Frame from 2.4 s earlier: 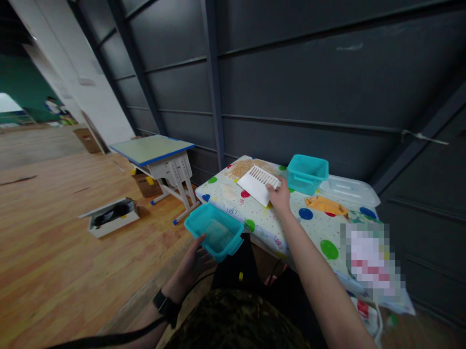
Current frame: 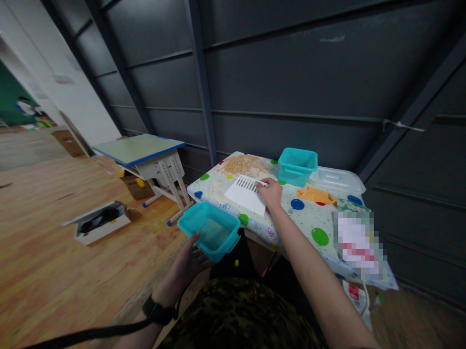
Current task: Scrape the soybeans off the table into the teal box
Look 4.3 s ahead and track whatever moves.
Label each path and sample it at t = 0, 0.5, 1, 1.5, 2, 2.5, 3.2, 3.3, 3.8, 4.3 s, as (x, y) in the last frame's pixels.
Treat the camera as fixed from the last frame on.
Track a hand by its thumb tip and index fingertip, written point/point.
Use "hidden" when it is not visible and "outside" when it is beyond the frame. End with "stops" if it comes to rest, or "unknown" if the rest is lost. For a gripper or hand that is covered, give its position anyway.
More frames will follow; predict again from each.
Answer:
white slotted scraper: (246, 194) (244, 194) (242, 199) (237, 202) (242, 193) (237, 198) (243, 190) (246, 188) (239, 181) (239, 186)
right hand: (257, 182)/(257, 183) (252, 183)/(254, 181) (247, 186)/(246, 185) (243, 188)/(242, 187) (251, 182)/(251, 181) (243, 184)/(242, 184) (253, 178)/(252, 179) (256, 177)/(256, 177) (246, 171)/(246, 171) (247, 174)/(245, 175)

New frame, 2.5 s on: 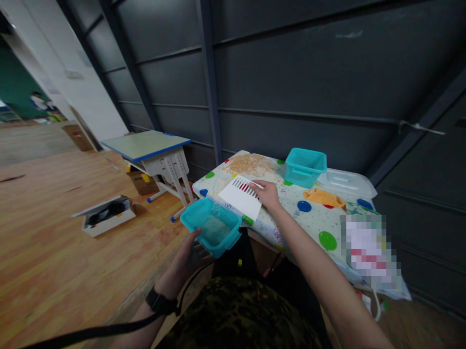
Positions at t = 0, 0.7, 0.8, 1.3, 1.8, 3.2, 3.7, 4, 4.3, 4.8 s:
white slotted scraper: (242, 197) (248, 189) (251, 187) (245, 180) (244, 185) (234, 191) (230, 192) (229, 194) (231, 190) (242, 179)
right hand: (249, 183)/(248, 183) (259, 178)/(258, 178) (262, 176)/(262, 177) (252, 170)/(252, 170) (252, 173)/(251, 174) (242, 178)/(241, 180) (237, 178)/(236, 179) (234, 179)/(234, 180) (237, 176)/(237, 178) (253, 168)/(251, 171)

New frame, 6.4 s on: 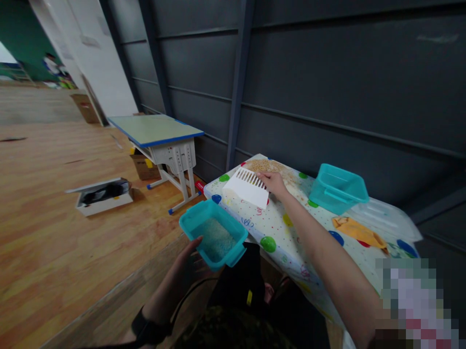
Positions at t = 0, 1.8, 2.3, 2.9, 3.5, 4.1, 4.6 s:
white slotted scraper: (247, 186) (242, 187) (244, 192) (258, 189) (249, 192) (241, 196) (241, 197)
right hand: (255, 172)/(255, 179) (257, 180)/(258, 177) (251, 184)/(254, 184) (270, 177)/(267, 182) (262, 180)/(259, 182) (252, 182)/(249, 185) (252, 184)/(249, 186)

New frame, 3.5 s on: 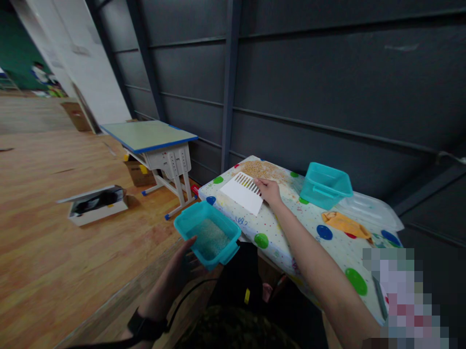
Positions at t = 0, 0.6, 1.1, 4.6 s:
white slotted scraper: (243, 192) (235, 196) (235, 197) (225, 186)
right hand: (255, 180)/(252, 182) (245, 183)/(243, 185) (245, 185)/(243, 187) (243, 172)/(237, 181)

